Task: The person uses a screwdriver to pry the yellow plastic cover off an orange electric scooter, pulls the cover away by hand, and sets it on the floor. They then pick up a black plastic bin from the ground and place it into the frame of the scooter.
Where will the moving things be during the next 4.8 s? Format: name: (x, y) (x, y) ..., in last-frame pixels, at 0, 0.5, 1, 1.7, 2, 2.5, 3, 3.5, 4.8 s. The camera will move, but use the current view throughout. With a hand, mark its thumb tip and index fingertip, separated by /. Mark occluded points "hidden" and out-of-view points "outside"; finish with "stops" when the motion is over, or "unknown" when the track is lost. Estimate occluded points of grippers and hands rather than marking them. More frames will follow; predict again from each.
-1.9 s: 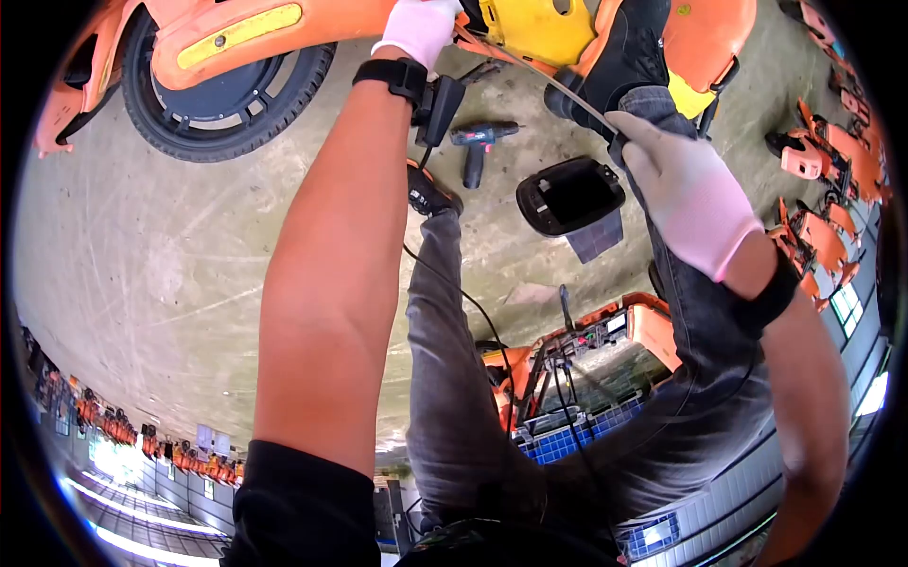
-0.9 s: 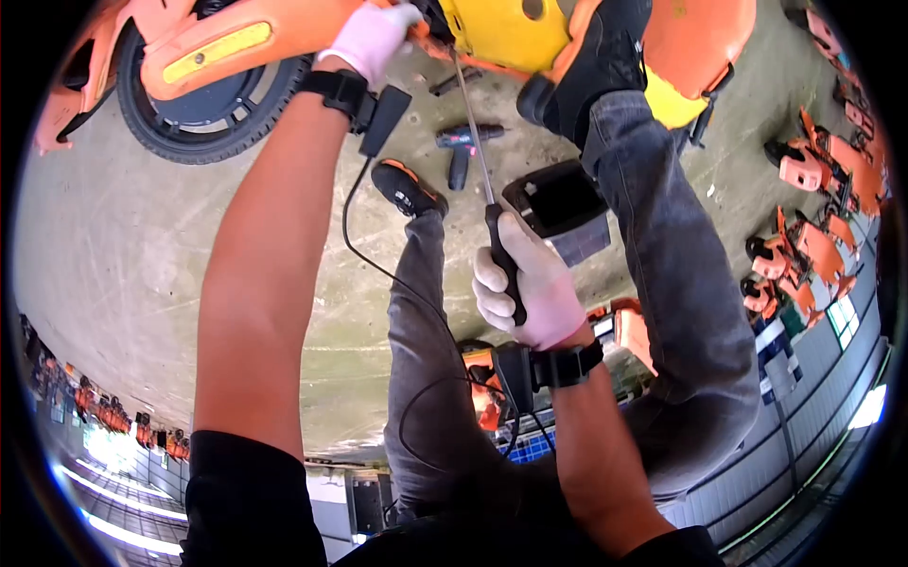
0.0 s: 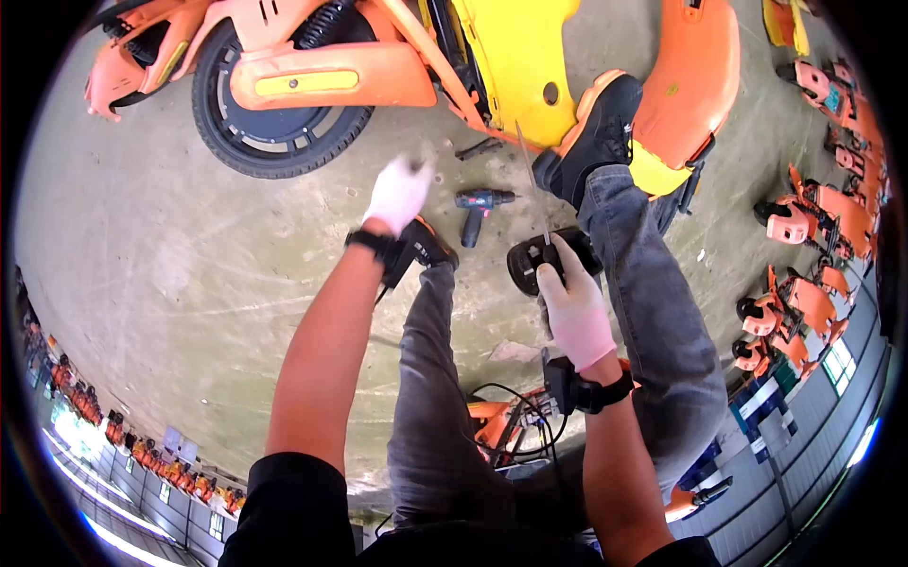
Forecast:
long screwdriver with black handle: (543, 224) (788, 217) (697, 304) (635, 347) (636, 302) (556, 270) (486, 268) (596, 268) hidden
left hand: (429, 162)/(416, 168) (321, 305)/(322, 307) (351, 283)/(350, 273) (350, 299)/(350, 291) (395, 300)/(392, 295) (464, 318)/(458, 307) (370, 354)/(372, 351) (354, 345)/(357, 341) (476, 242)/(458, 234)
right hand: (547, 264)/(552, 240) (786, 252)/(765, 238) (610, 396)/(605, 398) (630, 362)/(625, 361) (635, 310)/(628, 317) (560, 275)/(563, 286) (492, 279)/(496, 289) (606, 263)/(611, 253) (559, 285)/(565, 279)

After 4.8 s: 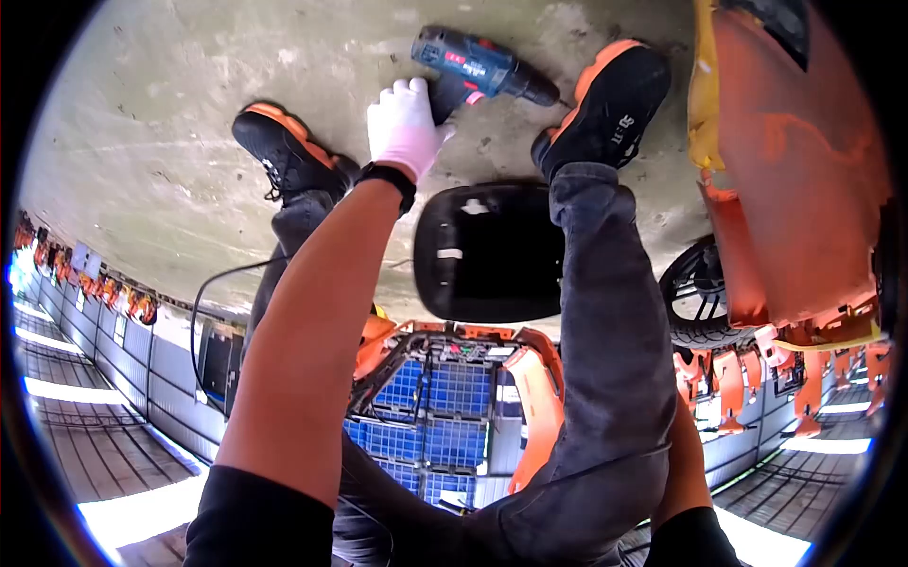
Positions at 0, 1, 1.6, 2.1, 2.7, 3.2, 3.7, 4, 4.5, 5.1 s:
black plastic bin: (494, 252) (480, 263) (518, 298) stops
orange electric scooter: (794, 156) (794, 156) (794, 156) (794, 156) (794, 156) (794, 156) (794, 156) (794, 156) outside outside
left hand: (447, 122)/(418, 88) (443, 250)/(442, 239) (305, 91)/(304, 34) unknown
right hand: (551, 271)/(563, 259) (475, 290)/(489, 255) (646, 318)/(643, 307) unknown

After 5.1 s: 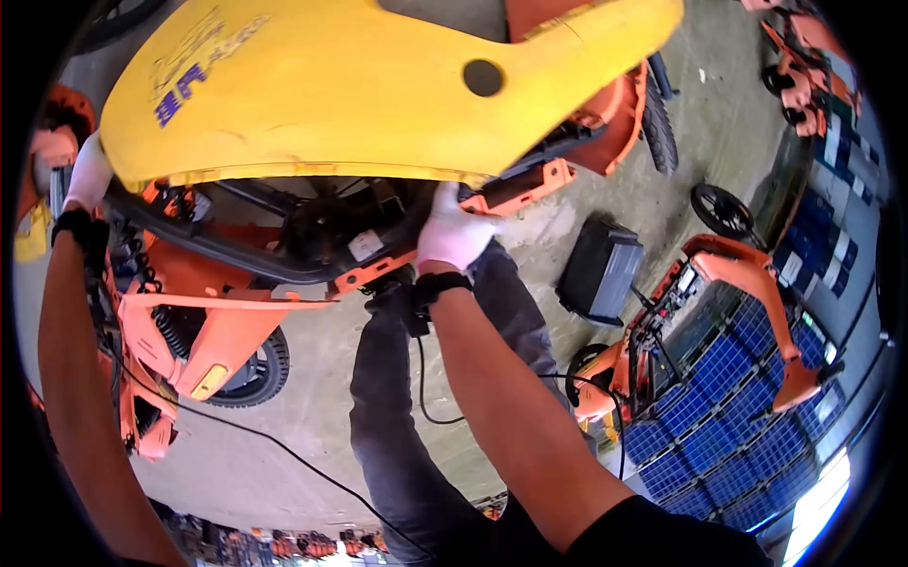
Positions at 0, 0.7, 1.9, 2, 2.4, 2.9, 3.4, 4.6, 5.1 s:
yellow plastic scooter cover: (355, 92) (326, 88) (391, 96) (435, 119) (459, 188) (457, 227) (511, 254) (597, 333) (630, 389)
orange electric scooter: (362, 227) (374, 213) (430, 227) (461, 229) (428, 297) (426, 314) (433, 371) (547, 276) (557, 279)
left hand: (118, 139)/(120, 125) (118, 144)/(121, 134) (58, 227)/(60, 202) (111, 216)/(117, 197) (199, 330)/(227, 300) (240, 373)/(228, 341) (340, 429)/(318, 415) (533, 456)/(534, 456) (535, 454)/(534, 457)
right hand: (451, 178)/(484, 206) (499, 175)/(526, 191) (557, 141)/(568, 159) (565, 150)/(570, 160) (557, 193)/(536, 168) (542, 213)/(527, 189) (548, 223)/(528, 206) (669, 330)/(666, 327) (576, 465)/(579, 460)

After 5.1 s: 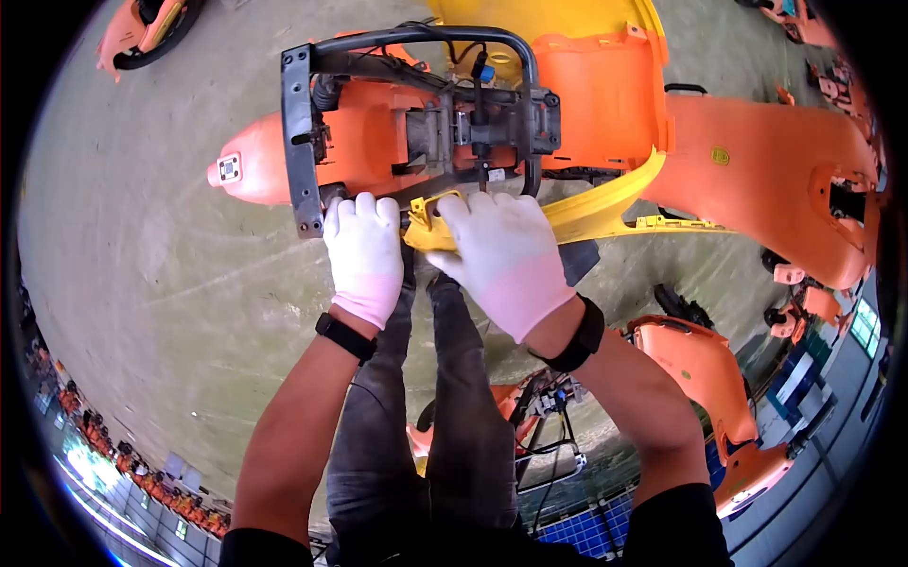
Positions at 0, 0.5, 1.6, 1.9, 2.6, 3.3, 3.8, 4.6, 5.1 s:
yellow plastic scooter cover: (567, 217) (700, 121) (611, 37) (615, 41) (514, 0) (541, 33) outside outside outside
orange electric scooter: (525, 130) (544, 129) (515, 111) (510, 112) (492, 96) (486, 91) (482, 102) (473, 127) (486, 127)
left hand: (384, 226)/(384, 210) (391, 227)/(386, 216) (392, 231)/(388, 221) (396, 239)/(388, 224) (406, 242)/(395, 246) (409, 229)/(396, 247) (406, 230)/(394, 246) (391, 264)/(392, 260) (392, 258)/(392, 255)

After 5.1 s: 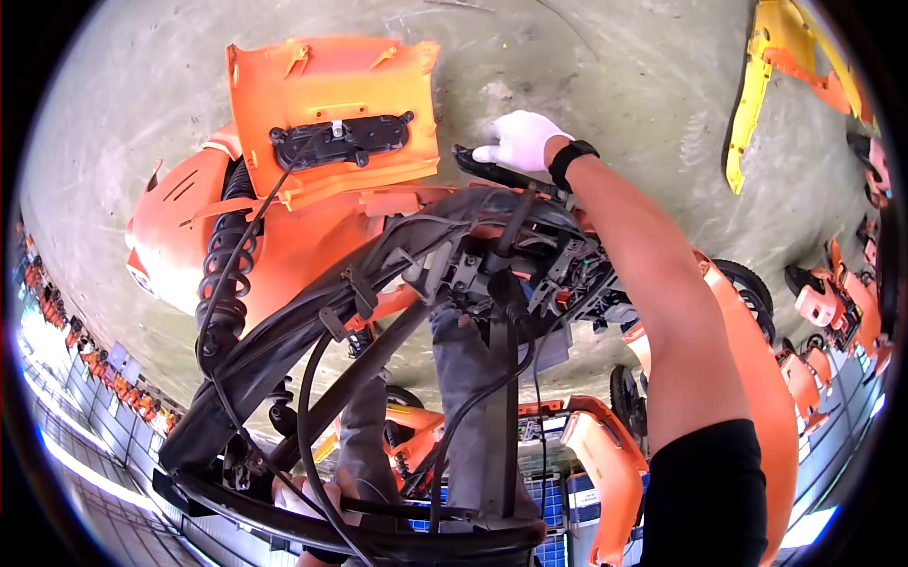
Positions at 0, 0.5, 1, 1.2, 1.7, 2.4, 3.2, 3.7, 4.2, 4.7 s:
orange electric scooter: (504, 266) (496, 266) (494, 265) (490, 264) (487, 261) (507, 267) (470, 379) (499, 519) outside (557, 536)
black scooter kickstand: (499, 173) (511, 163) (521, 152) (526, 151) (543, 145) (573, 152) (503, 293) hidden hidden hidden
left hand: (335, 471)/(334, 490) (335, 469)/(336, 491) (337, 470)/(332, 488) (336, 471)/(334, 490) (339, 473)/(333, 488) (305, 489)/(311, 500) (351, 498)/(336, 509) (343, 517)/(329, 526) outside (306, 527)/(252, 489)
right hand: (480, 150)/(493, 135) (488, 132)/(504, 121) (501, 115)/(517, 109) (510, 111)/(527, 107) (536, 103)/(554, 106) (592, 115)/(612, 130) (618, 387)/(614, 390) (537, 452)/(533, 450) (536, 497)/(538, 489) unknown

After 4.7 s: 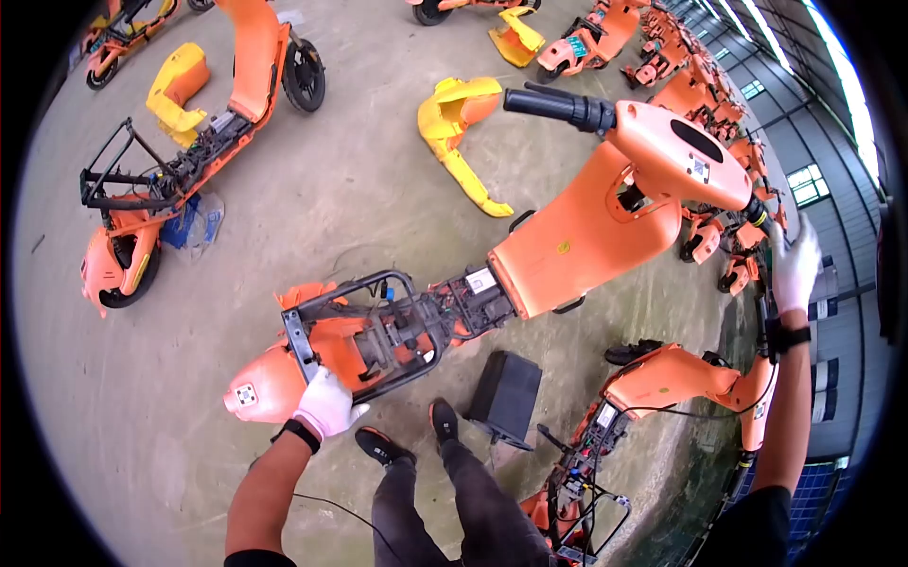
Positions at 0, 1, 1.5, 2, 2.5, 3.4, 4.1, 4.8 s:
orange electric scooter: (440, 315) (442, 303) (439, 295) (441, 302) (481, 292) (522, 298) (491, 343) (453, 352)
black scooter kickstand: hidden (415, 268) (412, 262) (420, 267) (460, 262) (504, 273) (469, 316) hidden
left hand: (365, 407)/(335, 399) (370, 425)/(345, 420) (365, 421)/(341, 414) (368, 421)/(344, 417) (376, 428)/(352, 421) (393, 426)/(368, 423) (402, 449)/(378, 449) (371, 430)/(351, 434)
right hand: (776, 225)/(795, 213) (760, 299)/(762, 286) (663, 335)/(662, 331) (662, 331)/(658, 324) (662, 337)/(660, 326) (736, 276)/(736, 266) (760, 276)/(761, 263) (718, 378)/(741, 366)

